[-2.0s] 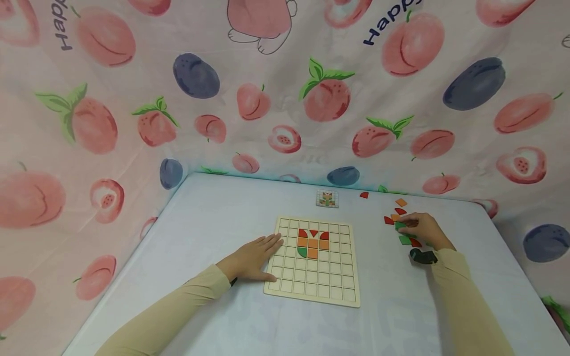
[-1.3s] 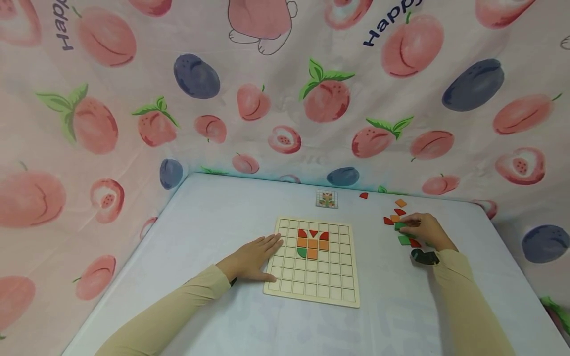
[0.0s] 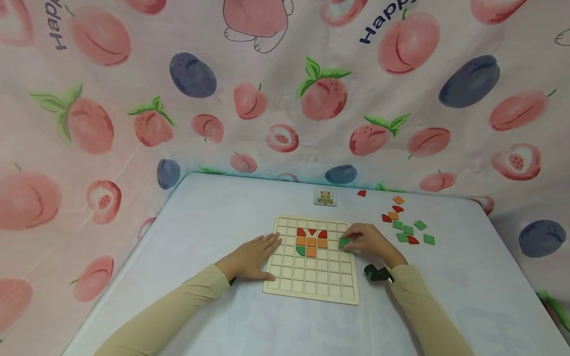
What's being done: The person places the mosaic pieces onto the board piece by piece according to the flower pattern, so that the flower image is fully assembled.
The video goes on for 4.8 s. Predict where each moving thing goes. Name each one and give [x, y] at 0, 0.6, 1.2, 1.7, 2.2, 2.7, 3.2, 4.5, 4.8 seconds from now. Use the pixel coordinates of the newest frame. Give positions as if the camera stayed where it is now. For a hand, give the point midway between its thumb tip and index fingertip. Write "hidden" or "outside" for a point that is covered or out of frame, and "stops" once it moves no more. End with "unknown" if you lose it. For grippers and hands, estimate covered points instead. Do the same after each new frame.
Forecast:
green quarter-circle tile: [344, 242] [327, 250] [322, 253] stops
right hand: [343, 243] [326, 251] [323, 254] [325, 253] [324, 252] [337, 244] [377, 234] [430, 235] [432, 239]

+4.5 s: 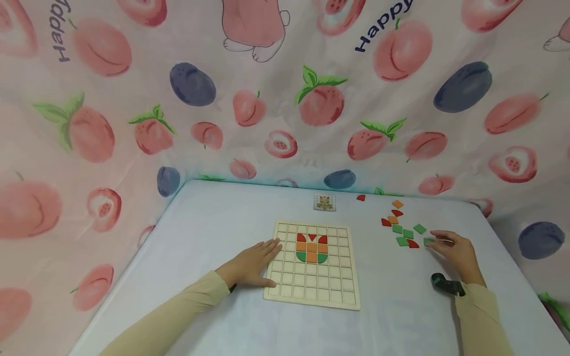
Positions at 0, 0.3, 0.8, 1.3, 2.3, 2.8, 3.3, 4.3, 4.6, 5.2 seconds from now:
green square tile: [428, 241] [428, 241] [430, 243] [430, 245] [416, 237] [384, 239] [349, 245] [315, 265] stops
right hand: [429, 238] [431, 242] [431, 246] [432, 247] [418, 240] [385, 240] [350, 247] [317, 266] stops

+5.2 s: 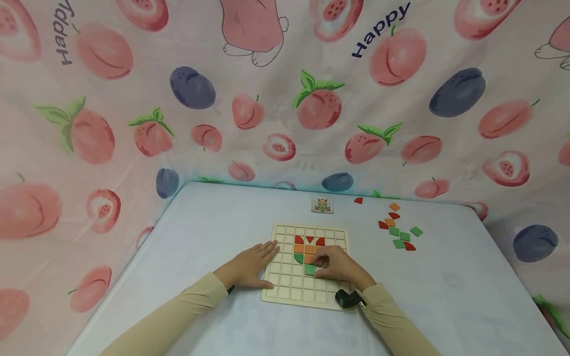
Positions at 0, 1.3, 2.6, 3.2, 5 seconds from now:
red quarter-circle tile: [410, 247] hidden [410, 245] [410, 245] [322, 272]
right hand: [313, 271] [382, 227] [409, 248] [409, 248] [323, 272]

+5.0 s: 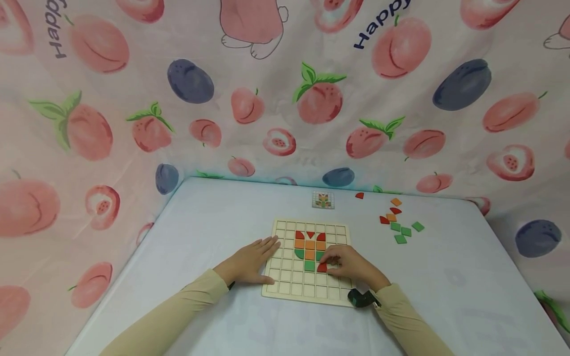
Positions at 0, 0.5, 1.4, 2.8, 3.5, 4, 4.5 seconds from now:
red quarter-circle tile: [384, 221] [384, 221] [384, 221] [372, 232] [371, 235] [370, 236] [369, 240]
right hand: [323, 268] [327, 263] [383, 221] [371, 234] [371, 237] [370, 238] [370, 242]

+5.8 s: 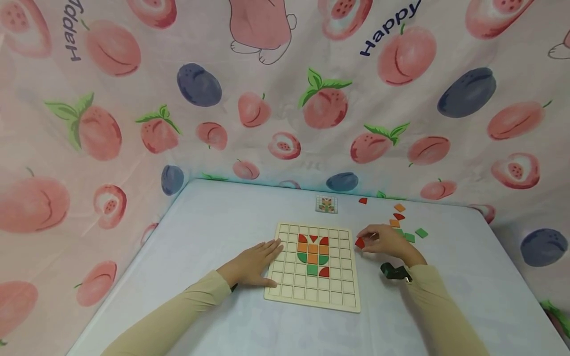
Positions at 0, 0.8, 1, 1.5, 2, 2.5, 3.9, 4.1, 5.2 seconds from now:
red quarter-circle tile: [360, 242] [313, 259] [305, 262] [301, 268] stops
right hand: [359, 244] [315, 261] [306, 264] [301, 268] [301, 269] [314, 262] [404, 238] [408, 241] [404, 245]

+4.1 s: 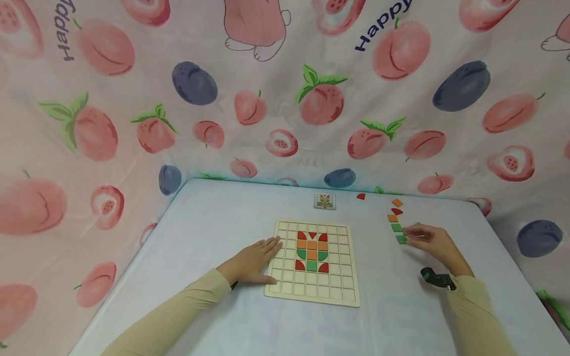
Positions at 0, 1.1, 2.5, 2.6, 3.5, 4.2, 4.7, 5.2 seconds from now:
green square tile: [402, 239] [401, 240] [361, 250] [354, 254] [335, 268] stops
right hand: [406, 235] [402, 240] [362, 252] [356, 255] [336, 269] [336, 269] [367, 240] [417, 219]

